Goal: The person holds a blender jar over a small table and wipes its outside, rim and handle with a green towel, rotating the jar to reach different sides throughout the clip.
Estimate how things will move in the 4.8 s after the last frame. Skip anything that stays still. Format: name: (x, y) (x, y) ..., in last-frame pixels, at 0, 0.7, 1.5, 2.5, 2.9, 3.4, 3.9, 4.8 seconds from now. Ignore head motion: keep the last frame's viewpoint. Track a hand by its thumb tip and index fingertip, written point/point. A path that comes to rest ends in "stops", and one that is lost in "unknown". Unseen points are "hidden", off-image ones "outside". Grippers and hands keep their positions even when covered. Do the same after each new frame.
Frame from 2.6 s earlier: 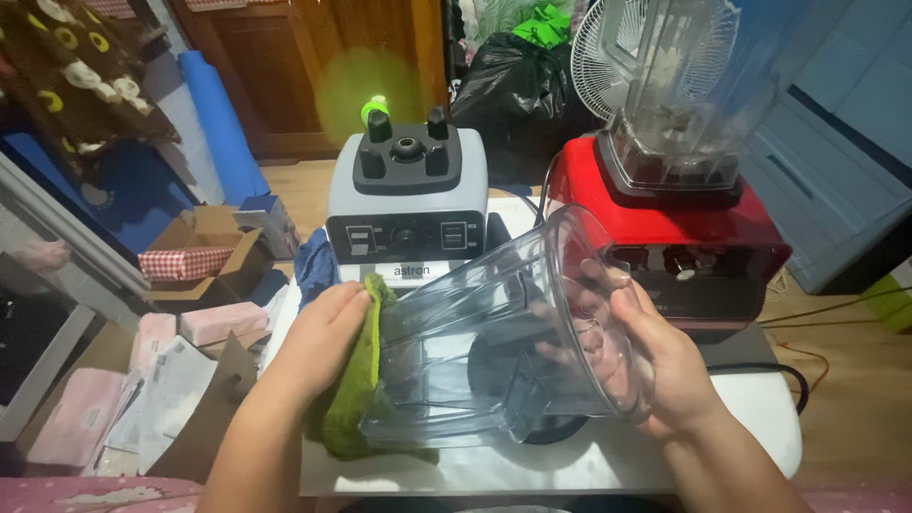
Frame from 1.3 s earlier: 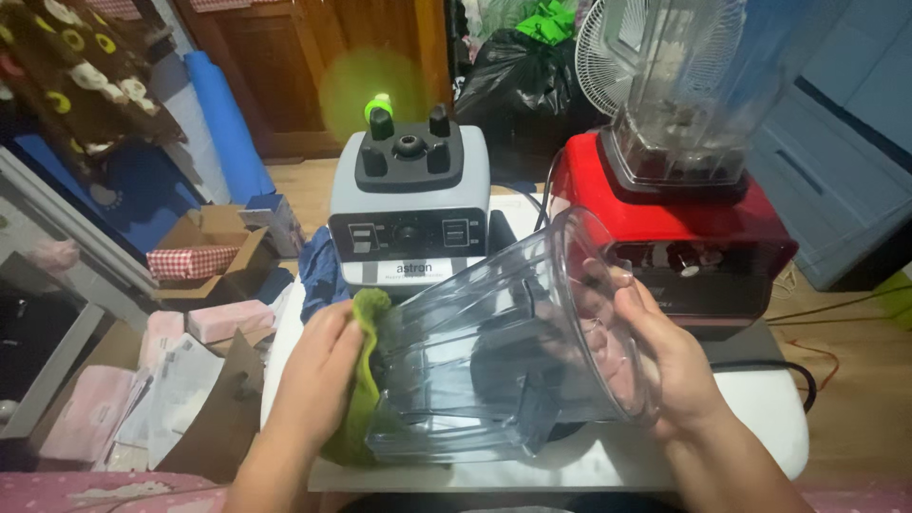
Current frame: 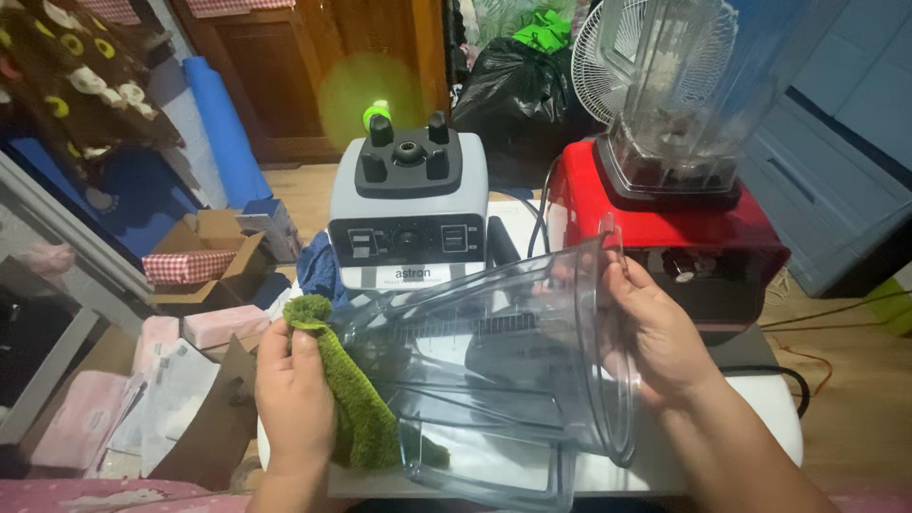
clear blender jar: (487, 359) (480, 363) (472, 367) stops
green towel: (351, 392) (353, 395) (344, 406) (364, 365) (424, 369) (379, 369) (413, 375) (409, 381)
left hand: (306, 334)/(309, 314) (305, 335)/(301, 313) (289, 354)/(285, 337) (395, 360)/(406, 306) (504, 359)/(517, 289) (437, 370)/(444, 296) (492, 371)/(499, 316) (498, 360)/(480, 323)
right hand: (618, 266)/(584, 257) (598, 266)/(571, 250) (597, 277)/(573, 269) stops

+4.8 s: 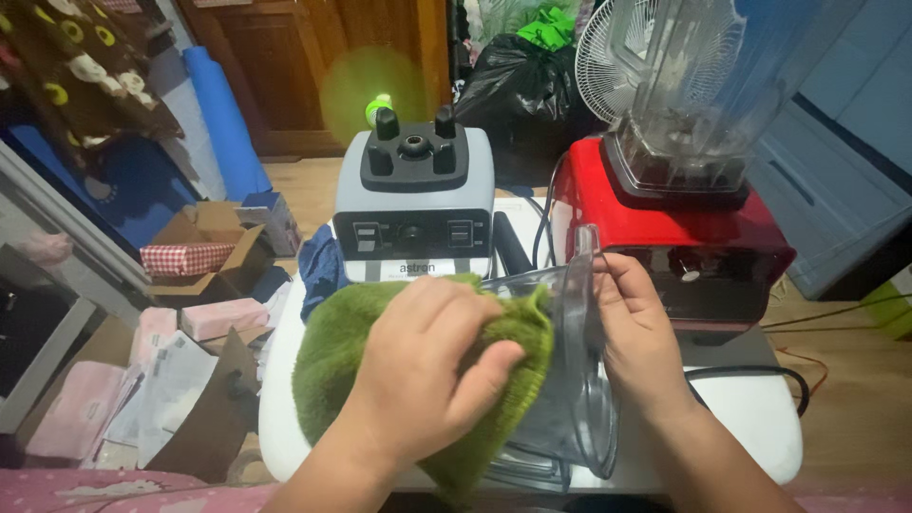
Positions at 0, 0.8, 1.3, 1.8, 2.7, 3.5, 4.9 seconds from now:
green towel: (420, 373) (354, 374) (354, 393) (361, 379) (356, 375) (353, 389) (350, 386)
left hand: (510, 353)/(492, 316) (380, 364)/(367, 338) (342, 384)/(336, 352) (360, 343)/(356, 308) (360, 329)/(367, 287) (344, 348)/(350, 309) (359, 306)/(366, 279)

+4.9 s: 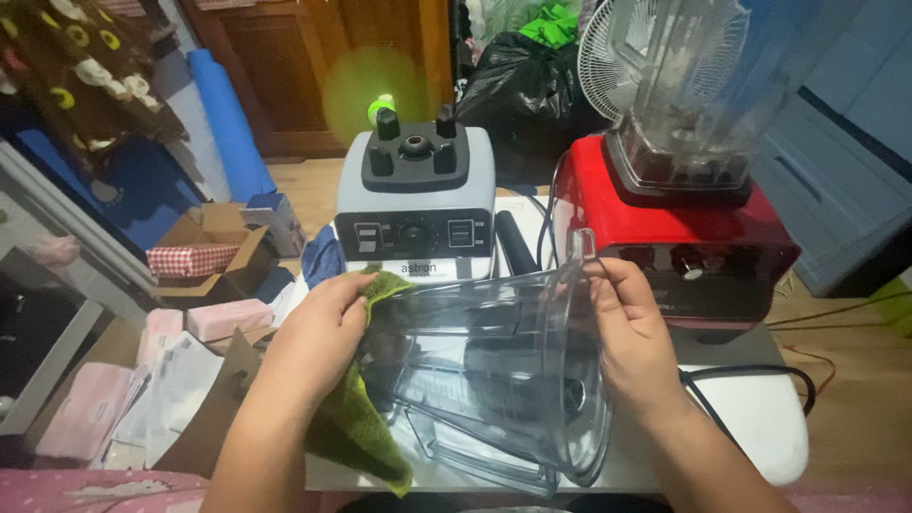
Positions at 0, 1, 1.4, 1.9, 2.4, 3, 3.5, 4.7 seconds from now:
green towel: (351, 385) (364, 367) (442, 356) (374, 358) (436, 357) (405, 355) (352, 374) (432, 358)
left hand: (359, 305)/(365, 279) (400, 345)/(405, 286) (524, 352)/(540, 267) (420, 337)/(426, 278) (525, 352)/(527, 260) (474, 377)/(469, 288) (343, 342)/(341, 297) (563, 374)/(566, 270)

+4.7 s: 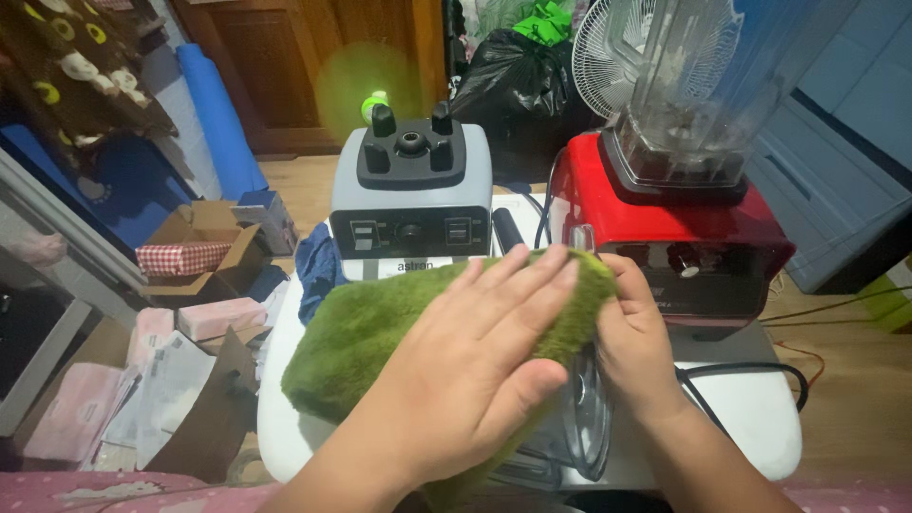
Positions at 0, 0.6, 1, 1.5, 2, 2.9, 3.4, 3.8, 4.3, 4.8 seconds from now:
clear blender jar: (477, 368) (477, 366) (476, 364) (478, 364) (475, 364) (473, 365) (473, 365) (470, 363) (474, 375) (463, 390)
green towel: (435, 359) (429, 359) (356, 368) (388, 369) (363, 381) (362, 381) (341, 391) (345, 402) (337, 408) (333, 416)
left hand: (568, 374)/(570, 269) (525, 371)/(515, 270) (399, 346)/(399, 292) (466, 368)/(460, 307) (427, 348)/(401, 316) (434, 354)/(411, 320) (356, 349)/(350, 305) (340, 323)/(325, 293) (334, 313)/(310, 338) (295, 325)/(314, 345)
right hand: (600, 283)/(582, 263) (593, 276)/(578, 264) (596, 276)/(574, 265) (595, 275)/(571, 267) (595, 277)/(572, 266) (593, 279)/(570, 269) (594, 276)/(571, 268) (594, 278)/(573, 269) (600, 287)/(578, 270) (584, 283)/(557, 276)

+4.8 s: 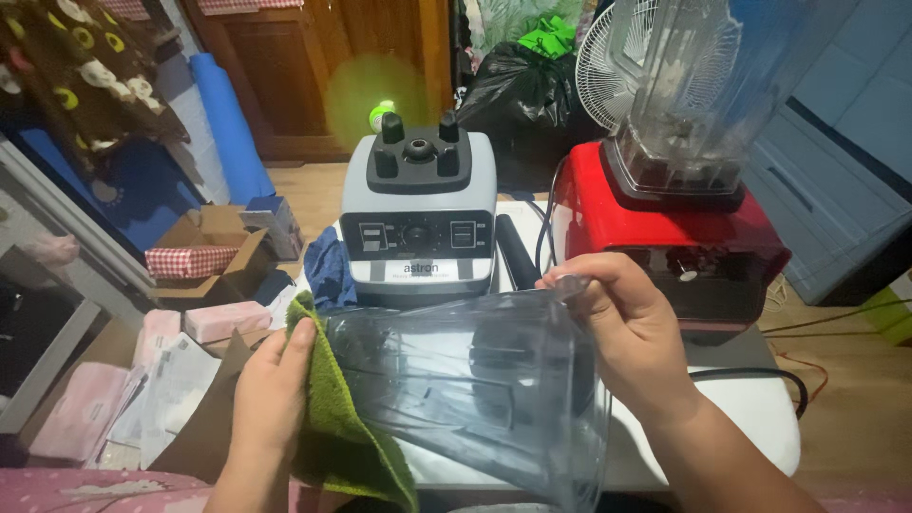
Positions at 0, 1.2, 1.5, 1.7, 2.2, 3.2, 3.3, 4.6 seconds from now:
clear blender jar: (467, 390) (458, 412) (446, 427) (435, 427) (432, 369) (443, 364) (442, 363) (457, 375)
green towel: (339, 416) (320, 424) (299, 424) (277, 418) (310, 425) (231, 379) (227, 370) (380, 348)
left hand: (304, 326)/(322, 346) (267, 336)/(306, 337) (252, 344)/(296, 346) (221, 348)/(262, 329) (205, 367)/(265, 323) (88, 340)/(167, 324) (83, 329)/(171, 314) (458, 420)/(469, 303)
right hand: (586, 287)/(560, 280) (608, 361)/(555, 295) (582, 377)/(525, 323) (565, 384)/(523, 339) (559, 296)/(536, 288) (533, 277)/(510, 273) (532, 275)/(509, 271) (535, 285)/(518, 277)

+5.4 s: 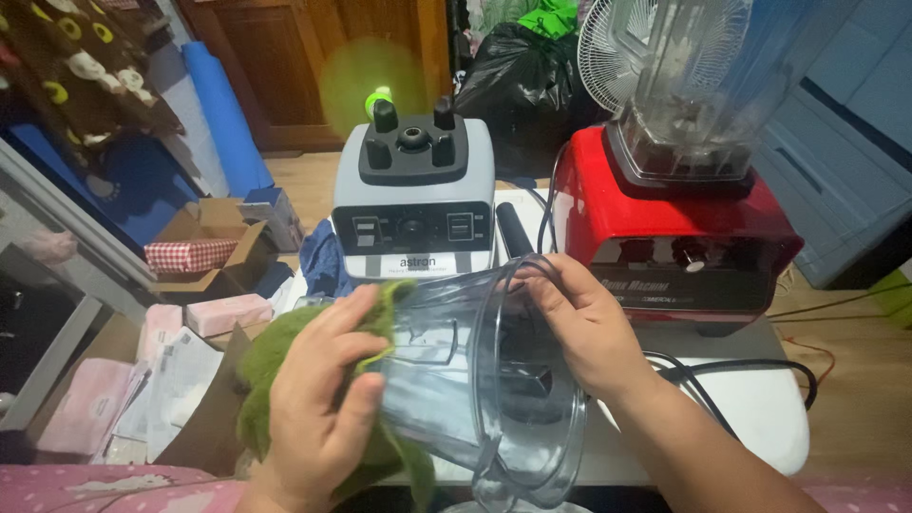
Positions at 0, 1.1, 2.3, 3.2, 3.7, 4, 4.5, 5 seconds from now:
green towel: (321, 388) (318, 383) (335, 398) (320, 424) (313, 418) (321, 416) (310, 399) (313, 400)
left hand: (380, 377)/(376, 343) (385, 412)/(388, 325) (393, 288)/(407, 285) (289, 338)/(278, 310) (282, 309)/(280, 314) (299, 351)/(291, 300) (315, 311)/(309, 265) (305, 349)/(301, 333)

